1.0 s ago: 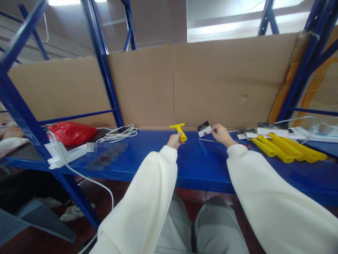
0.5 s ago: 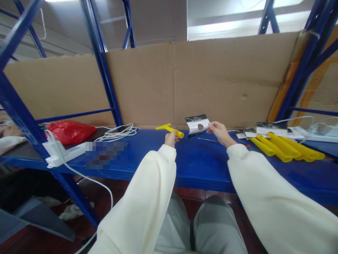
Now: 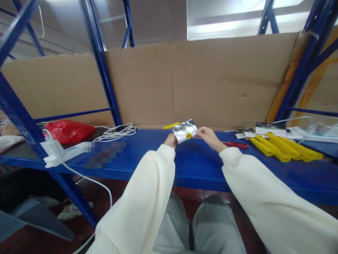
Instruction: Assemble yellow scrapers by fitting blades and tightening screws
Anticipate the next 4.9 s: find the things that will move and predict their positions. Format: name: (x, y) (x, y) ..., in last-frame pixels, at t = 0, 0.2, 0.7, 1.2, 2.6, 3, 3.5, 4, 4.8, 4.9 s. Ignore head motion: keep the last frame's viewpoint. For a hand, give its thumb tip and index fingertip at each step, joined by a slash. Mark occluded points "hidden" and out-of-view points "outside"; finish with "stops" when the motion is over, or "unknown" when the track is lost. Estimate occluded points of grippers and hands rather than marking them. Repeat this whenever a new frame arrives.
yellow plastic scraper: (186, 135) (187, 134) (187, 134) (190, 141) (204, 147) (201, 147) (196, 147) (183, 146) stops
black and white packaging card: (185, 131) (185, 130) (184, 130) (187, 135) (198, 129) (195, 132) (192, 131) (189, 131) (186, 137) (186, 137)
left hand: (185, 128)/(185, 127) (185, 129)/(185, 127) (180, 130)/(182, 131) (184, 129)/(183, 130) (194, 139)/(186, 136) (197, 147)/(195, 136) (198, 143)/(193, 135) (190, 140)/(184, 131) unknown
right hand: (194, 130)/(197, 133) (194, 129)/(198, 133) (192, 129)/(197, 132) (188, 137)/(192, 132) (196, 131)/(203, 130) (199, 135)/(200, 131) (197, 133)/(200, 131) (196, 133)/(201, 129) (192, 139)/(190, 140) (192, 140)/(189, 140)

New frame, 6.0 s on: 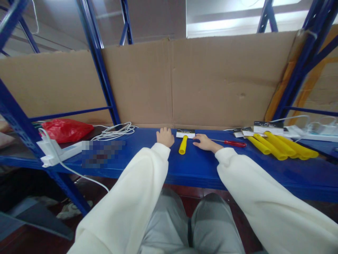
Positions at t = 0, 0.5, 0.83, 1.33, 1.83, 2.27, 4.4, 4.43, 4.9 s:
yellow plastic scraper: (184, 143) (184, 143) (184, 143) (184, 143) (184, 144) (189, 145) (238, 127) (238, 127) (196, 138)
black and white packaging card: (186, 133) (186, 133) (186, 133) (186, 133) (186, 133) (193, 129) (233, 122) (233, 122) (186, 131)
left hand: (172, 136)/(170, 131) (143, 136)/(134, 130) (147, 131)/(140, 127) (179, 132)/(179, 127) (188, 141)/(182, 137) (193, 144)/(190, 137) (186, 140)/(189, 140) (186, 140)/(190, 139) (190, 134)/(188, 130)
right hand: (193, 142)/(191, 139) (194, 139)/(191, 136) (195, 138)/(192, 136) (195, 140)/(192, 138) (195, 140)/(192, 140) (189, 134)/(188, 134) unknown

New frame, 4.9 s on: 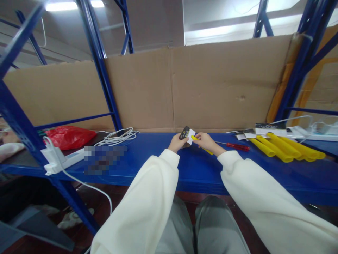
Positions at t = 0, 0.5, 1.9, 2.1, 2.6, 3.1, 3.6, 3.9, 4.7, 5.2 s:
yellow plastic scraper: (198, 141) (196, 144) (179, 143) (181, 144) (184, 143) (184, 142) (187, 144) (185, 145) (179, 148) (180, 147)
black and white packaging card: (187, 135) hidden (211, 132) (210, 133) (204, 132) (208, 131) stops
red-handled screwdriver: (228, 145) (228, 145) (228, 145) (228, 145) (228, 145) (228, 145) (228, 145) (228, 145) (217, 137) (216, 141)
right hand: (193, 139)/(193, 138) (191, 137)/(192, 136) (214, 136)/(212, 135) (207, 135)/(207, 135) (207, 134)/(206, 136) (207, 134)/(205, 135) (207, 134)/(209, 136) (210, 130)/(209, 132) (218, 140)/(218, 138) (217, 143)/(218, 141)

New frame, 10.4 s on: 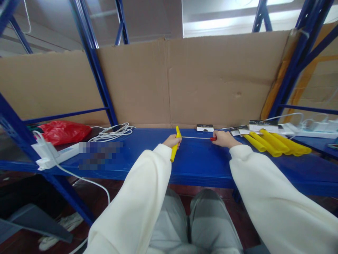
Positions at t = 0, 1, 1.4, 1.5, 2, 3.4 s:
red-handled screwdriver: (211, 138) (211, 141) (205, 143) stops
right hand: (214, 140)/(213, 139) (211, 144)/(213, 142) (198, 140)/(196, 136) (195, 139)/(192, 137) (187, 136)/(185, 137) (212, 132)/(211, 134)

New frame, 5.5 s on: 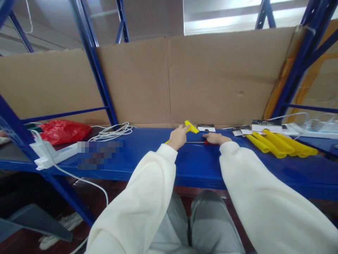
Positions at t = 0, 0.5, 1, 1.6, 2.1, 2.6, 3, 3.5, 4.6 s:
yellow plastic scraper: (186, 129) (187, 137) (187, 137) (173, 127) (172, 138) (174, 138) stops
red-handled screwdriver: (205, 143) (205, 143) (205, 143) (206, 141) (209, 137) (208, 132) stops
left hand: (184, 133)/(190, 126) (183, 139)/(190, 134) (184, 140)/(190, 133) (175, 125)/(173, 115) (175, 134)/(171, 128) (178, 135)/(176, 127) stops
right hand: (206, 138)/(200, 137) (210, 135)/(205, 131) (196, 133)/(196, 137) (204, 145)/(206, 144) (210, 139)/(210, 137) (209, 134)/(209, 132) (210, 134)/(210, 132) (210, 134)/(210, 131) (212, 135)/(210, 135)

